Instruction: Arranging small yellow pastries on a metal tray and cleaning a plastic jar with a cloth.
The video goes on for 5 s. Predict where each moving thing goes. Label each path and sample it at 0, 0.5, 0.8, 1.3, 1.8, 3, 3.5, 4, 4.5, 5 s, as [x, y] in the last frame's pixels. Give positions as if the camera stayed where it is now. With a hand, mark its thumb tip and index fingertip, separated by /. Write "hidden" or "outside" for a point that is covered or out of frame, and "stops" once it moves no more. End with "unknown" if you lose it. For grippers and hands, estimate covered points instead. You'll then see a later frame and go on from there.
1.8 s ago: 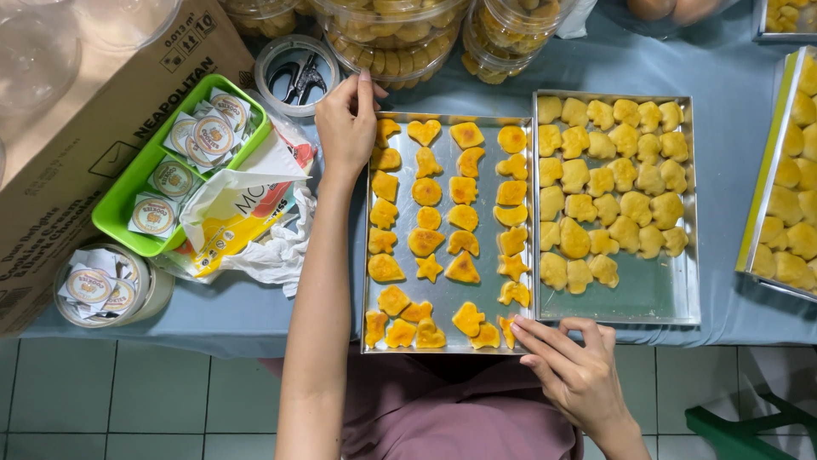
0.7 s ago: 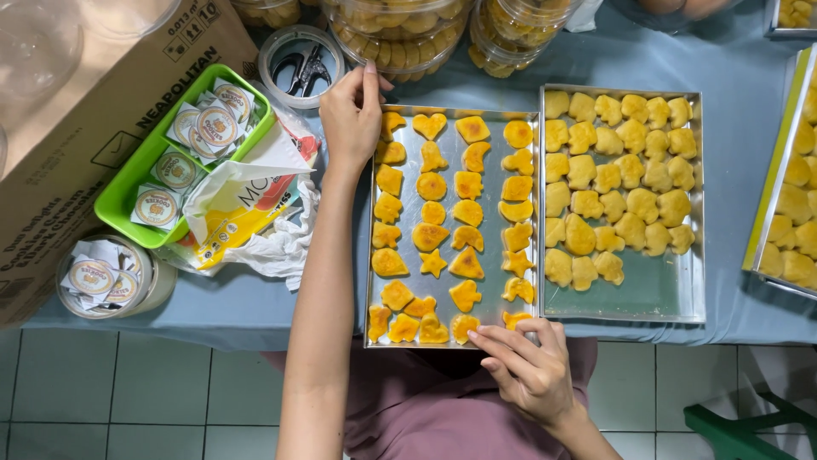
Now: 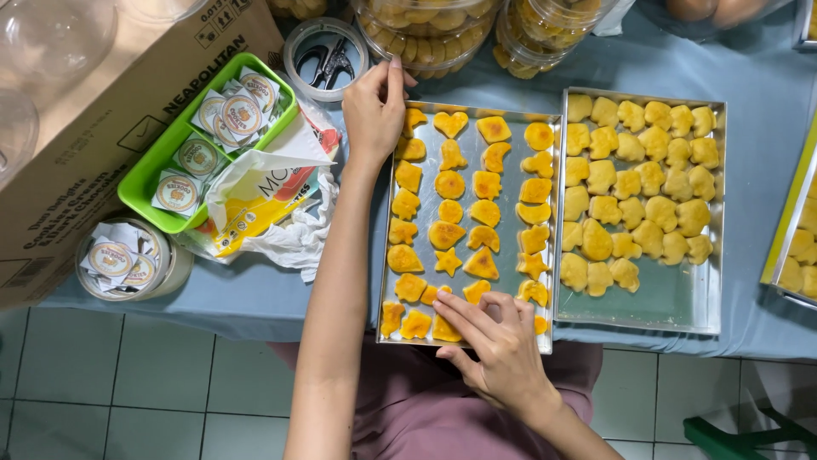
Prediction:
narrow glazed pastry: [391, 318] [391, 318] [391, 318] [391, 318] [391, 318] [406, 357] [527, 292] [507, 322] stops
flower-shaped glazed pastry: [416, 325] [416, 325] [416, 325] [416, 325] [411, 325] [406, 323] stops
right hand: [436, 352]/[435, 301] [452, 365]/[445, 330] [450, 364]/[445, 330] [401, 356]/[407, 296] [403, 336]/[401, 304] [411, 358]/[399, 338] [528, 304]/[535, 281] [504, 330]/[505, 318] [511, 327]/[509, 309] [692, 307]/[730, 286]

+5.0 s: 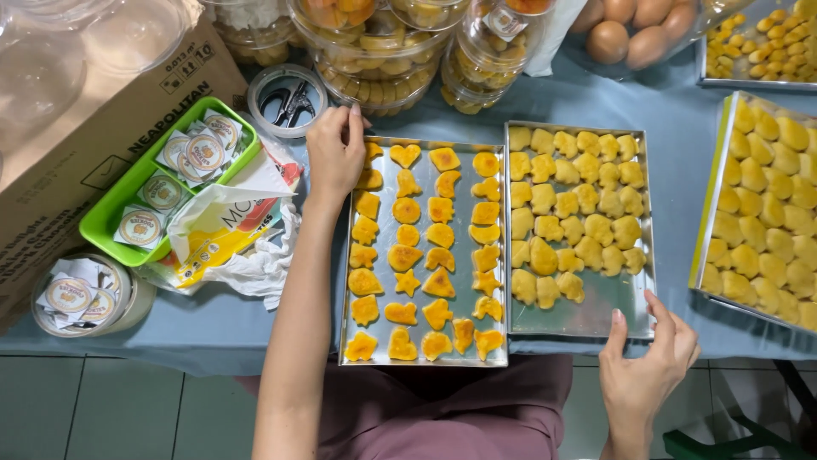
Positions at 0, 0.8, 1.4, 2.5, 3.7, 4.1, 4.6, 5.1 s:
metal tray of glazed orange-yellow pastries: [425, 248] [418, 251] [419, 253] [427, 255] [625, 213] stops
partly filled metal tray of pale yellow pastries: [580, 227] [569, 228] [580, 233] [805, 222] [782, 240] stops
squarish glazed pastry: [365, 309] [358, 312] [358, 310] [365, 311] [571, 263] stops
oblong glazed pastry: [401, 313] [394, 315] [394, 314] [403, 316] [601, 268] stops
spade-shaped glazed pastry: [438, 313] [432, 315] [432, 315] [440, 316] [635, 269] stops
rounded scalloped glazed pastry: [437, 345] [433, 347] [440, 348] [462, 353] [718, 361] stops
pointed glazed pastry: [488, 342] [482, 343] [481, 343] [489, 344] [685, 297] stops
narrow glazed pastry: [463, 335] [455, 335] [456, 335] [464, 336] [661, 289] stops
flower-shaped glazed pastry: [360, 346] [354, 349] [354, 348] [358, 348] hidden [572, 296] stops
bell-shaped glazed pastry: [402, 345] [399, 348] [404, 348] [425, 354] [670, 350] stops
left hand: [356, 108]/[365, 131] [344, 215]/[345, 211] [344, 216]/[344, 207] [353, 218]/[350, 203] [509, 178]/[556, 164] [529, 294]/[523, 229] outside outside
right hand: [619, 314]/[647, 293] [652, 306]/[655, 316] [680, 319]/[676, 308] outside [525, 302]/[533, 239] [515, 174]/[494, 146] [500, 176]/[476, 191] [451, 174]/[432, 192]

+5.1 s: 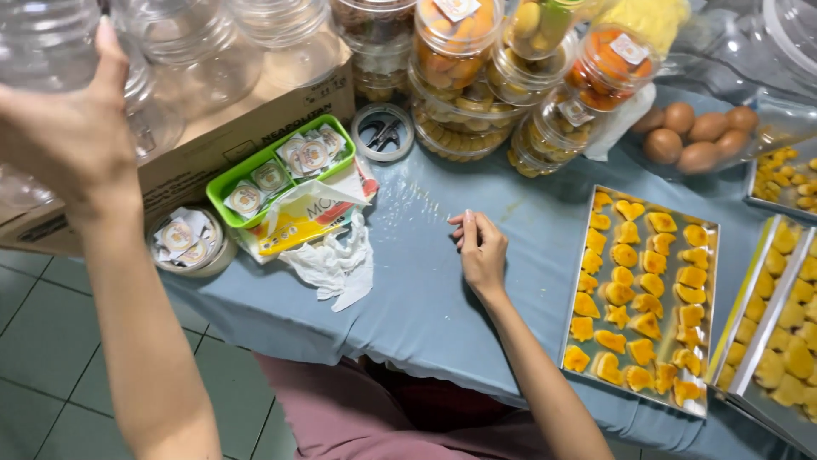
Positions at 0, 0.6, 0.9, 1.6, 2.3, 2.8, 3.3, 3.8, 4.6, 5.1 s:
small clear plastic jar: [49, 49] [449, 227] [452, 215] [405, 188] [393, 181] [393, 183] [410, 187] [423, 194] [415, 181] [423, 192]
clear plastic jar lid: [45, 19] [475, 226] [480, 214] [479, 220] hidden hidden hidden hidden hidden hidden
crumpled white wiping cloth: [328, 264] [328, 264] [328, 264] [328, 264] [328, 264] [255, 268] [449, 197] [404, 186] [475, 181] [401, 194]
left hand: [101, 24]/[4, 58] [460, 235]/[458, 170] [472, 245]/[466, 183] [373, 159]/[432, 145] [358, 158]/[412, 124] [357, 161]/[411, 125] [376, 167]/[420, 130] [416, 217]/[434, 154] [386, 188]/[414, 133] [395, 197]/[431, 146]
right hand: [469, 213]/[451, 226] [475, 235]/[477, 178] [484, 221]/[477, 178] [486, 247]/[532, 189] [359, 298]/[345, 290] [303, 283]/[293, 288] [473, 219]/[484, 210] [407, 241]/[420, 222] [479, 196]/[492, 188] [439, 257]/[414, 243]

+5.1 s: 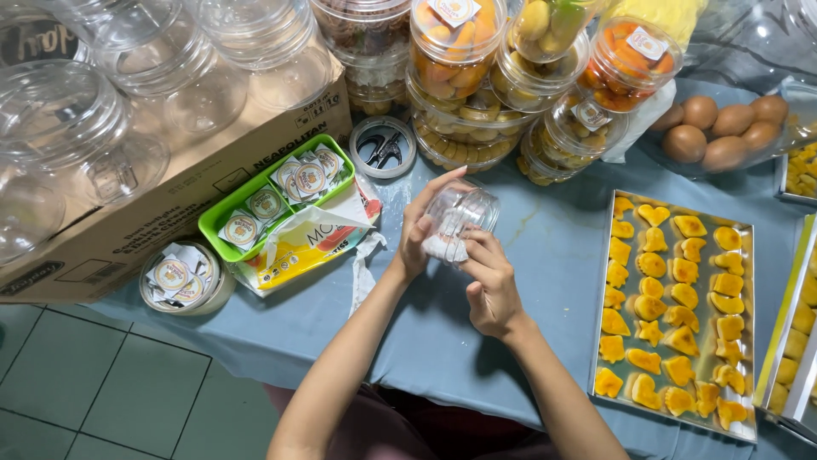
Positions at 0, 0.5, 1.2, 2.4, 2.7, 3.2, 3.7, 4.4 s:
crumpled white wiping cloth: [449, 238] [468, 225] [463, 243] [468, 222] [470, 222] [466, 220] [467, 232] [462, 228]
left hand: [426, 223]/[463, 167] [446, 233]/[479, 178] [459, 256]/[476, 186] [446, 245]/[474, 182] [458, 255]/[471, 183] [452, 246]/[470, 181] [451, 250]/[477, 188] [455, 244]/[476, 185]
right hand: [476, 290]/[445, 270] [448, 305]/[451, 246] [496, 234]/[457, 258] [457, 303]/[448, 256] [461, 274]/[459, 257] [488, 253]/[455, 238] [446, 262]/[452, 255] [464, 233]/[474, 232]

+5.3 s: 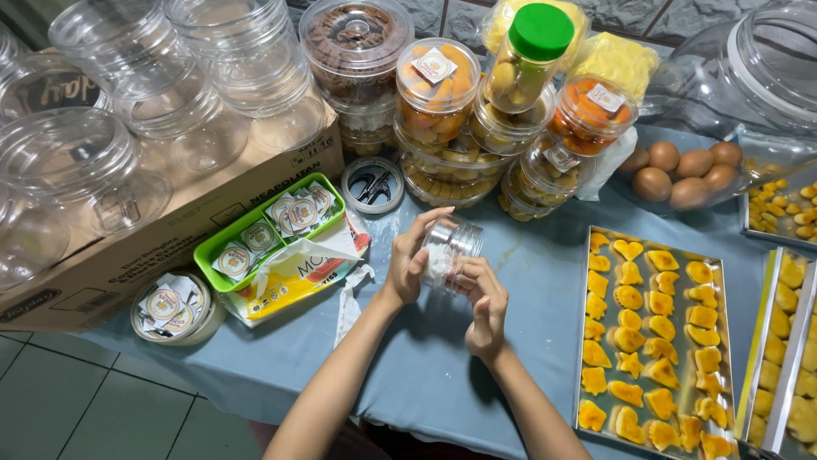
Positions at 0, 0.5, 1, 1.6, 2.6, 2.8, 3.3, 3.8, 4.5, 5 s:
small clear plastic jar: [449, 253] [452, 258] [454, 256] [451, 254] [449, 259] [450, 258] [456, 261] [436, 243] [451, 258] [453, 261]
crumpled white wiping cloth: [440, 261] [448, 268] [449, 241] [450, 258] [442, 274] [449, 268] [444, 283] [495, 263] [441, 250] [444, 281]
left hand: [426, 256]/[449, 209] [440, 270]/[452, 215] [437, 266]/[453, 214] [431, 255]/[454, 213] [438, 272]/[449, 214] [431, 266]/[451, 211] [442, 274]/[457, 217] [404, 248]/[429, 195] [426, 266]/[451, 212] [440, 275]/[452, 216]
right hand: [494, 301]/[452, 273] [457, 287]/[440, 262] [444, 294]/[449, 244] [452, 283]/[441, 264] [463, 285]/[437, 279] [493, 275]/[439, 268] [466, 296]/[428, 291] [507, 258]/[496, 260] [478, 323]/[433, 271] [461, 278]/[439, 291]

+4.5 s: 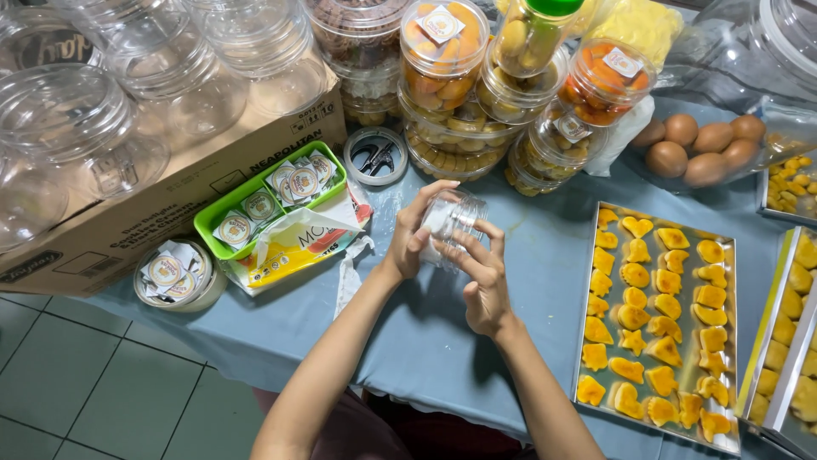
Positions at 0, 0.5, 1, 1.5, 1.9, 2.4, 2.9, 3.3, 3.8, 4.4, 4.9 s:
small clear plastic jar: [452, 230] [453, 233] [453, 228] [455, 232] [457, 229] [455, 218] [451, 209] [448, 211] [451, 208] [449, 214] [459, 220]
crumpled white wiping cloth: [442, 221] [444, 253] [447, 215] [457, 223] [444, 235] [527, 221] [440, 226] [479, 195] [436, 215] [491, 204] [477, 223]
left hand: [426, 236]/[453, 183] [440, 246]/[454, 187] [436, 239]/[452, 184] [435, 237]/[458, 181] [462, 256]/[453, 175] [483, 251]/[429, 186] [468, 241]/[433, 190] [477, 243]/[430, 190] [465, 231]/[425, 193] [480, 249]/[418, 191] [481, 260]/[430, 186]
right hand: [477, 294]/[433, 243] [461, 250]/[439, 264] [454, 257]/[439, 224] [497, 243]/[455, 225] [482, 230]/[443, 250] [525, 212]/[518, 218] [427, 264]/[426, 229] [446, 241]/[470, 200] [419, 262]/[427, 223] [496, 216]/[484, 212] [499, 234]/[487, 217]

